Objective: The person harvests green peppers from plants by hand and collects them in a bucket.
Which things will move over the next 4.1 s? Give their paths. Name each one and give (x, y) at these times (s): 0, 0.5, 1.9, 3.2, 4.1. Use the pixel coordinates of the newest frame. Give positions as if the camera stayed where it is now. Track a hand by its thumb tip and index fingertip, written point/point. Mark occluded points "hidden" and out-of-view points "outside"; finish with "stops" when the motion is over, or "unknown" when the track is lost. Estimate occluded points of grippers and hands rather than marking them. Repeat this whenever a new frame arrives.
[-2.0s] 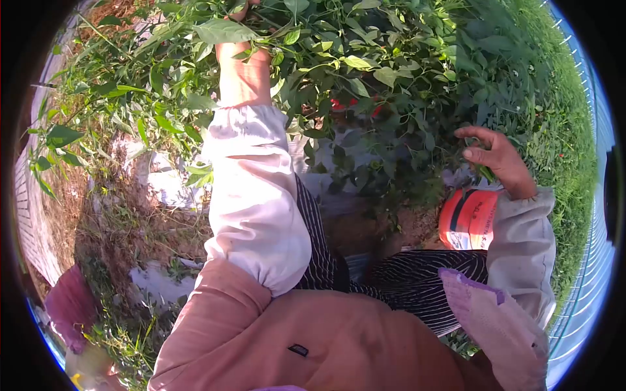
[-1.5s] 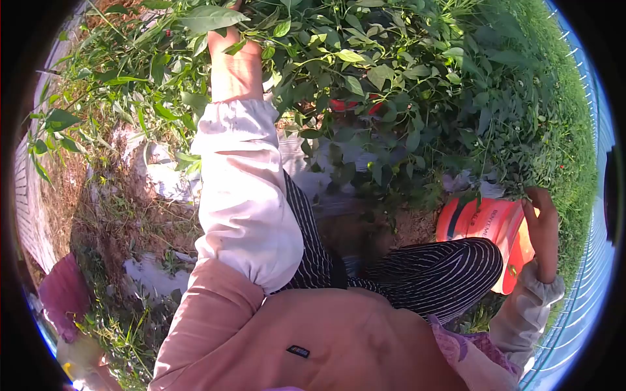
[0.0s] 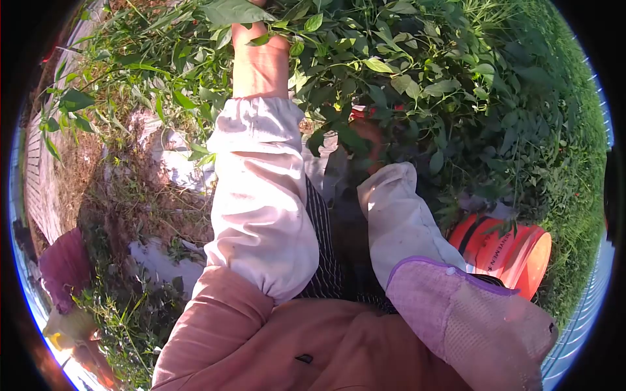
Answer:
bunch of red peppers: (360, 112) (360, 114) (370, 132) (470, 117) (448, 115)
left hand: outside outside (249, 0)/outside (193, 101)/(211, 88) (366, 110)/(361, 107)
right hand: (359, 137)/(356, 125) (364, 126)/(358, 120) (372, 116)/(372, 116) (421, 94)/(408, 87) (384, 95)/(380, 80)

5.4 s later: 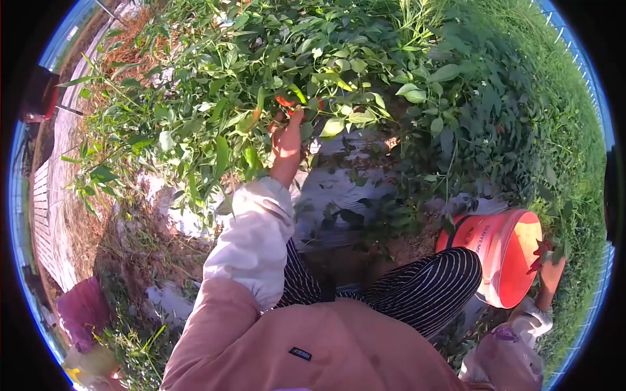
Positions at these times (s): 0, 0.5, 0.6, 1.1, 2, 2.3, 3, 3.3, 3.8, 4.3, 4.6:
bunch of red peppers: (541, 256) (435, 205) (398, 180) (374, 142) (342, 97) (350, 101) (356, 128) (358, 142) (360, 192) (356, 212) (389, 154)
left hand: (298, 109)/(288, 111) (306, 117)/(319, 126) (306, 115)/(331, 125) (311, 114)/(319, 116) (306, 118)/(311, 125) (309, 121)/(312, 127) (307, 122)/(310, 129) (303, 126)/(318, 121) (297, 116)/(309, 115) (289, 111)/(297, 113) (294, 118)/(298, 120)
right hand: (544, 239)/(545, 232) (433, 202)/(422, 188) (380, 172)/(369, 160) (323, 175)/(328, 177) (327, 90)/(338, 89) (338, 90)/(341, 95) (336, 95)/(344, 93) (347, 122)/(355, 113) (342, 178)/(342, 180) (330, 207)/(324, 204) (371, 128)/(372, 125)

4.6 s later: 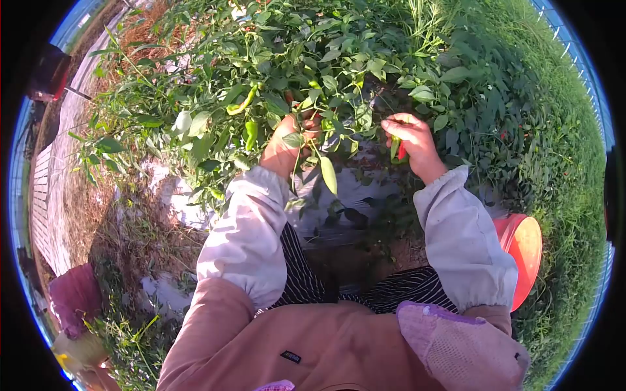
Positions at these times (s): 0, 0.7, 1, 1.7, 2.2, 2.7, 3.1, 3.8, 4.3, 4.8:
bunch of red peppers: (401, 150) (419, 131) (429, 121) hidden hidden hidden hidden hidden hidden hidden
handful of green peppers: hidden hidden hidden hidden (361, 125) (380, 130) (409, 155) hidden hidden (341, 159)
left hand: (311, 110)/(314, 112) (318, 111)/(324, 116) (314, 106)/(320, 112) (304, 101)/(312, 110) (302, 100)/(309, 107) (306, 98)/(310, 105) (308, 104)/(327, 106) (290, 94)/(304, 93) (311, 98)/(327, 103) (313, 93)/(330, 101)
right hand: (385, 123)/(386, 121) (365, 137)/(371, 130) (414, 90)/(413, 89) (481, 196)/(478, 190) (371, 128)/(364, 122) (379, 117)/(373, 121) (397, 145)/(396, 149) (337, 176)/(345, 186) (260, 117)/(279, 119) (325, 137)/(298, 140)

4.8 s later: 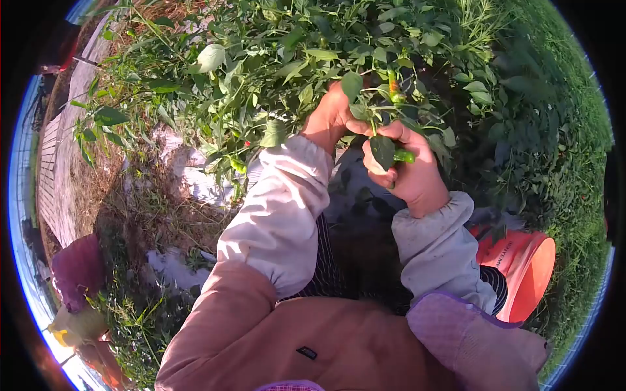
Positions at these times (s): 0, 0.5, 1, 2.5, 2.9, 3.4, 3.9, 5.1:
handful of green peppers: (402, 156) (371, 158) hidden hidden hidden (397, 77) (391, 64) (355, 81)
left hand: (366, 70)/(385, 82) (330, 61)/(357, 63) (327, 62)/(346, 61) (294, 60)/(302, 62) (280, 65)/(293, 62) (280, 76)/(302, 77) (305, 69)/(318, 75) (324, 83)/(336, 87)
right hand: (387, 127)/(352, 124) (365, 137)/(365, 135) (348, 138)/(351, 131) (326, 153)/(328, 142) (392, 107)/(391, 104) (394, 50)/(390, 47) (387, 30)/(377, 34) (348, 64)/(358, 65)

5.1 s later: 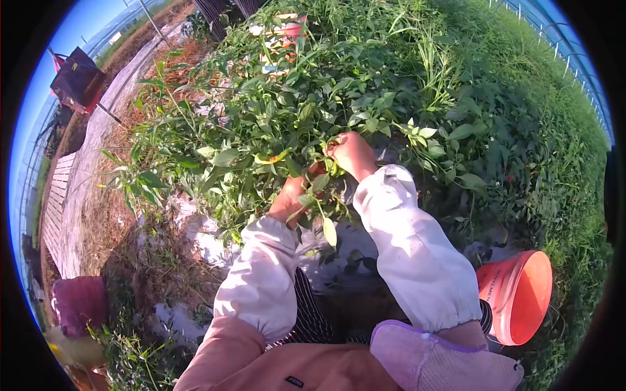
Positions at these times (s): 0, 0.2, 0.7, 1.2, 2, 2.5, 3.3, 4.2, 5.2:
handful of green peppers: (333, 162) (336, 165) (549, 233) hidden hidden hidden hidden hidden hidden
short green pepper: hidden hidden hidden hidden hidden hidden hidden (504, 241) (501, 257)
left hand: (310, 166)/(320, 168) (310, 164)/(319, 166) (283, 156)/(290, 164) (297, 158)/(307, 161) (336, 178)/(337, 185) (356, 223)/(349, 217) (438, 255)/(441, 240) (448, 220)/(454, 226) (443, 207)/(450, 200)
right hand: (326, 149)/(334, 149) (325, 150)/(331, 157) (550, 227)/(549, 228) (500, 237)/(497, 232) (432, 240)/(418, 241) (482, 225)/(472, 218) (491, 240)/(494, 233) (511, 238)/(505, 234) (503, 247)/(498, 237)

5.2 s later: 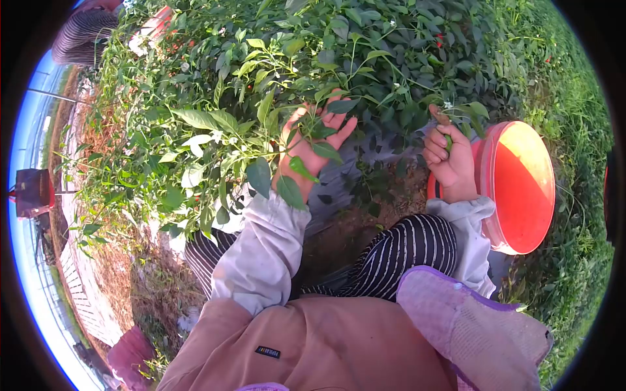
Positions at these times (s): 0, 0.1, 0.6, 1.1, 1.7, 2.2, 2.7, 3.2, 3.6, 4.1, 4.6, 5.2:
short green pepper: (447, 143) (448, 142) (428, 149) (403, 158) hidden hidden hidden hidden hidden hidden hidden hidden
left hand: (314, 111)/(323, 97) (317, 109)/(327, 96) (334, 100)/(348, 95) (335, 93)/(353, 85) (347, 100)/(358, 104) (280, 77)/(292, 71) (285, 87)/(297, 83) (337, 138)/(346, 143) (359, 136)/(370, 140) (307, 125)/(323, 122) (327, 116)/(350, 119) (372, 140)/(375, 134)
right hand: (443, 127)/(431, 116) (445, 125)/(432, 112) (348, 150)/(361, 133) (384, 134)/(381, 129) (381, 133)/(381, 143) (521, 147)/(529, 145) (354, 173)/(350, 161) (368, 150)/(363, 144) (394, 155)/(389, 156) (425, 152)/(417, 152) (420, 160)/(415, 156) (394, 158)/(395, 155)

